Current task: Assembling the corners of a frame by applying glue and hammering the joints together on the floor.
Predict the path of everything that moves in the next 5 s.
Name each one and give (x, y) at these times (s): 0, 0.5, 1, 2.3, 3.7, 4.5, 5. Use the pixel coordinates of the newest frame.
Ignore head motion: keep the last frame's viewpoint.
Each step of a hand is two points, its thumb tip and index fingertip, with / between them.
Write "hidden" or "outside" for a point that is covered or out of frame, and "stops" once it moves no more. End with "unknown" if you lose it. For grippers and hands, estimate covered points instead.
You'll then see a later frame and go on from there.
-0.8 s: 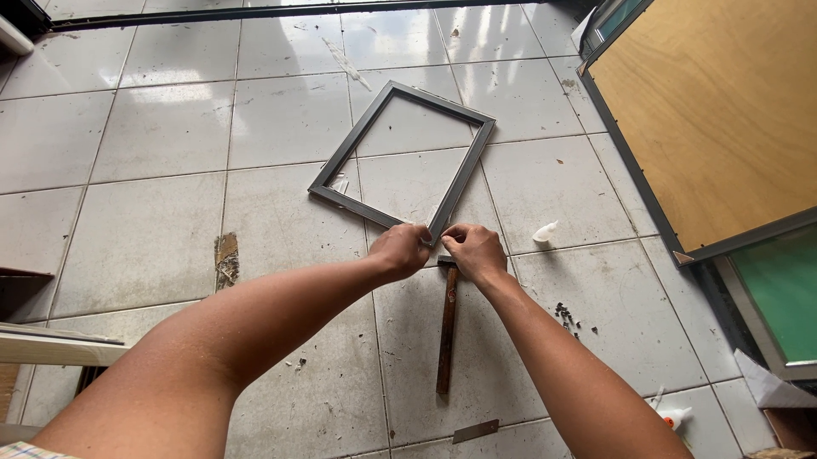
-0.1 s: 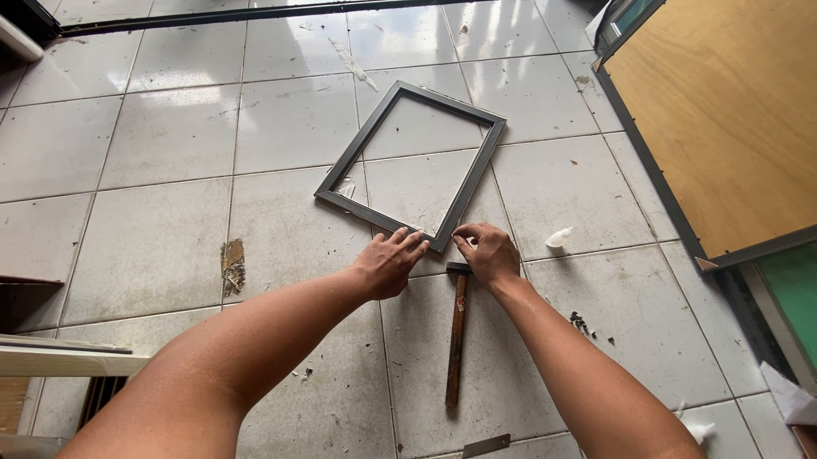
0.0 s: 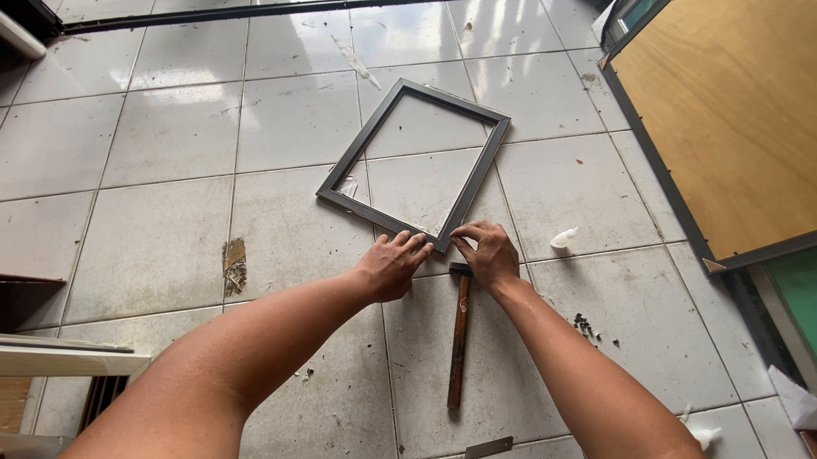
hammer with wooden handle: (460, 329) (460, 329) (460, 329) (492, 283) (472, 290) (463, 324) (459, 335)
left hand: (403, 279)/(429, 247) (403, 280)/(429, 247) (403, 279)/(430, 247) (414, 285)/(443, 256) (421, 285)/(446, 258) (457, 240)/(449, 218) (480, 219)/(447, 212)
right hand: (453, 238)/(449, 234) (448, 246)/(442, 234) (447, 245)/(443, 239) (469, 263)/(473, 240) (448, 268)/(447, 242) (476, 260)/(496, 267) (491, 183)/(485, 208)

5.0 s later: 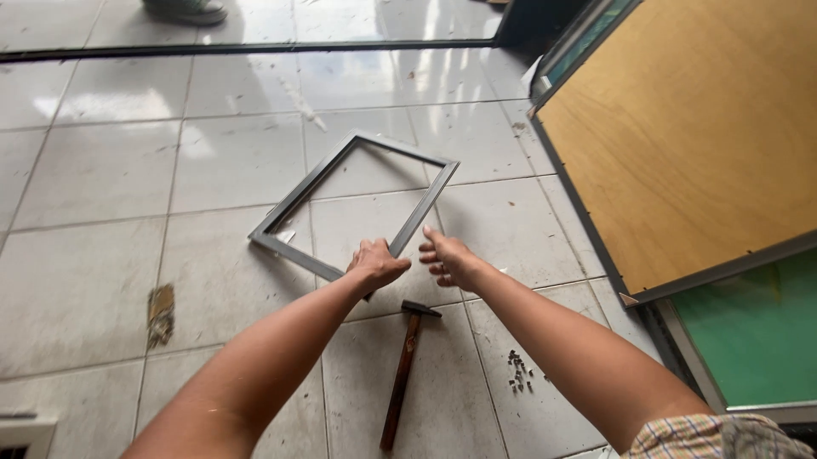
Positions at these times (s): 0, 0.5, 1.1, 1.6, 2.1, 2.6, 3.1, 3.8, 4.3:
gray rectangular frame: (355, 213) (96, 232) outside outside outside stops
left hand: (415, 263)/(386, 254) (91, 375)/(88, 381) outside outside outside (465, 293)/(463, 291) outside (567, 393)/(576, 414) (315, 384)/(339, 393)
right hand: (424, 228)/(423, 250) (12, 280)/(51, 289) outside outside (187, 385)/(198, 384) (567, 302)/(573, 296) outside (690, 453)/(668, 458) (517, 405)/(496, 378)

